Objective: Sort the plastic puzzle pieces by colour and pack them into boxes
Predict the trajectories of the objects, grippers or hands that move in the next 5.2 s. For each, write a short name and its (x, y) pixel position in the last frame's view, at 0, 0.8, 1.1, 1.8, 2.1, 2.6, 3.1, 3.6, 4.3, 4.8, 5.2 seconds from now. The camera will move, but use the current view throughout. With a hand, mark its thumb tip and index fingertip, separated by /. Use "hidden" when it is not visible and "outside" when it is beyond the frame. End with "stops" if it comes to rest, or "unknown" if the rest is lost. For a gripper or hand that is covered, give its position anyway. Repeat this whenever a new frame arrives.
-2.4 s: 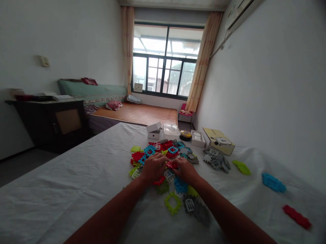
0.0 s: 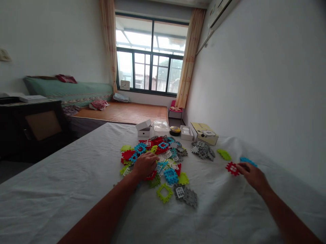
red square puzzle frame: (233, 169) (262, 185) (262, 185) (262, 185) (262, 185) (262, 185) (262, 185) hidden hidden hidden hidden
red triangular puzzle piece: (178, 169) (179, 166) (177, 168) (214, 166) (248, 183) (240, 181) (240, 181) (240, 181) (251, 181) (261, 182) hidden
lime green puzzle piece: (183, 179) (183, 179) (183, 179) (183, 179) (183, 179) (181, 177) (192, 177) (223, 152) (226, 155) stops
blue square puzzle frame: (171, 176) (171, 176) (171, 176) (171, 176) (171, 176) (161, 180) hidden hidden hidden (159, 181) (159, 181)
left hand: (155, 162)/(159, 162) (157, 164)/(162, 165) (157, 165)/(162, 166) (158, 166)/(162, 167) (167, 171)/(172, 170) (167, 174)/(163, 177) (167, 173)/(165, 176) (167, 172)/(166, 176) (167, 171)/(164, 175) (166, 167)/(160, 173) (166, 169)/(160, 174)
right hand: (236, 167)/(236, 167) (177, 175)/(176, 161) (177, 171)/(173, 160) (219, 167)/(215, 166) (251, 177)/(249, 176) (183, 182)/(179, 174) (194, 174)/(192, 170) (229, 153)/(228, 153) (247, 185)/(241, 177) (197, 169)/(194, 166) (181, 165)/(180, 166)

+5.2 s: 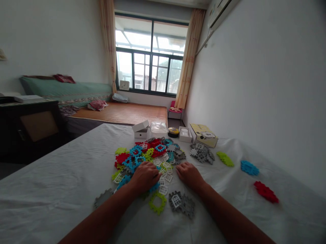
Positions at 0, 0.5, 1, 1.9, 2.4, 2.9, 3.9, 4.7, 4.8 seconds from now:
white window insert: (177, 168) (212, 181) (212, 181) (212, 181) (212, 181) (212, 181) hidden hidden hidden
white window insert: hidden hidden (173, 174) (182, 190) stops
white window insert: hidden hidden hidden (173, 176) (173, 176) (172, 175) (193, 165) (204, 176) (205, 177)
right hand: (179, 170)/(178, 171) (204, 168)/(204, 169) (174, 181)/(168, 176) (186, 171)/(182, 168) (181, 172)/(178, 173) (175, 176)/(168, 172) (190, 166)/(186, 165) (187, 172)/(185, 171) (177, 181)/(174, 176)

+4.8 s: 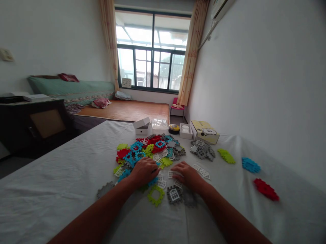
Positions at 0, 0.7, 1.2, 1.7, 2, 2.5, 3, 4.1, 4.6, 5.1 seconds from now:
grey square puzzle piece: (174, 195) (174, 195) (174, 195) (174, 195) (174, 195) (173, 194) (174, 179) (195, 154) (200, 146) hidden
white arched window insert: (174, 195) (174, 195) (174, 195) (174, 195) (174, 195) (172, 193) hidden (174, 179) stops
white window insert: (178, 184) (178, 184) (179, 183) (194, 168) hidden hidden hidden hidden hidden hidden
right hand: (175, 175)/(172, 171) (176, 170)/(174, 171) (182, 180)/(180, 175) (193, 168)/(188, 167) (184, 178)/(180, 173) (177, 207)/(170, 194) (178, 177)/(172, 176) (192, 155)/(193, 151) (202, 140)/(201, 141) (174, 182)/(171, 178)

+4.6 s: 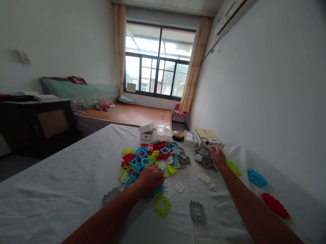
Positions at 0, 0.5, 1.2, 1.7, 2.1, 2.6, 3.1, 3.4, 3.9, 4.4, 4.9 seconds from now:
blue square puzzle frame: (158, 189) (158, 189) (158, 189) (158, 189) (166, 192) (172, 181) (174, 177) stops
white window insert: hidden (168, 192) (168, 192) (168, 192) (168, 192) (168, 192) (168, 192) (168, 192) (167, 191) (196, 171) hidden
left hand: (165, 178)/(160, 182) (166, 178)/(160, 181) (165, 176)/(159, 180) (165, 176)/(159, 180) (165, 177)/(159, 180) (165, 176)/(159, 180) (165, 176)/(159, 180) (165, 176)/(158, 180) (164, 173)/(158, 178) (159, 178)/(155, 179) (170, 182)/(171, 184)
right hand: (207, 148)/(206, 149) (181, 191)/(177, 187) (175, 192)/(167, 185) (172, 198)/(167, 189) (175, 192)/(173, 194) (180, 183)/(178, 183) (172, 190)/(171, 189) (197, 169)/(196, 170) (167, 199)/(164, 197) (197, 175)/(194, 175) (179, 182)/(175, 181)

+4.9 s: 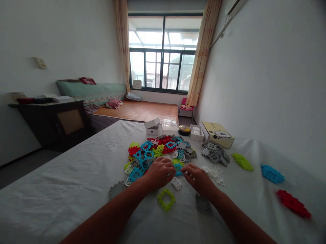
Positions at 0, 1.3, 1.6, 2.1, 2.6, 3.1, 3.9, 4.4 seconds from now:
white window insert: (176, 183) (176, 183) (176, 183) (177, 182) (205, 171) (207, 174) hidden hidden
white round insert: hidden hidden hidden hidden (182, 206) (183, 199) (206, 152) (206, 152)
left hand: (175, 175)/(176, 176) (168, 165)/(168, 167) (169, 165)/(168, 167) (168, 165)/(168, 167) (168, 165)/(168, 167) (168, 165)/(168, 167) (169, 166)/(168, 168) (169, 166)/(170, 164)
right hand: (184, 175)/(180, 174) (207, 164)/(205, 166) (191, 174)/(190, 173) (180, 187)/(173, 186) (203, 169)/(201, 167) (183, 207)/(177, 203) (182, 169)/(180, 162) (205, 162)/(208, 167)

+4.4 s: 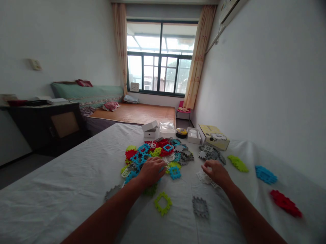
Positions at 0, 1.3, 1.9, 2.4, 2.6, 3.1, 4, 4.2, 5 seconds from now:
blue square puzzle frame: (174, 173) (175, 191) (174, 196) (170, 206) stops
lime green solid square piece: (173, 166) hidden (175, 184) (173, 191) (175, 185) (179, 171) (168, 194) stops
left hand: (167, 169)/(168, 167) (168, 173)/(169, 174) (167, 172)/(168, 174) stops
right hand: (202, 164)/(205, 169) (175, 183)/(167, 180) (180, 187)/(172, 183) (182, 202)/(169, 183) (181, 195)/(171, 177) (182, 180)/(173, 169) (177, 184)/(173, 181) (195, 168)/(191, 167) (175, 181)/(171, 179)

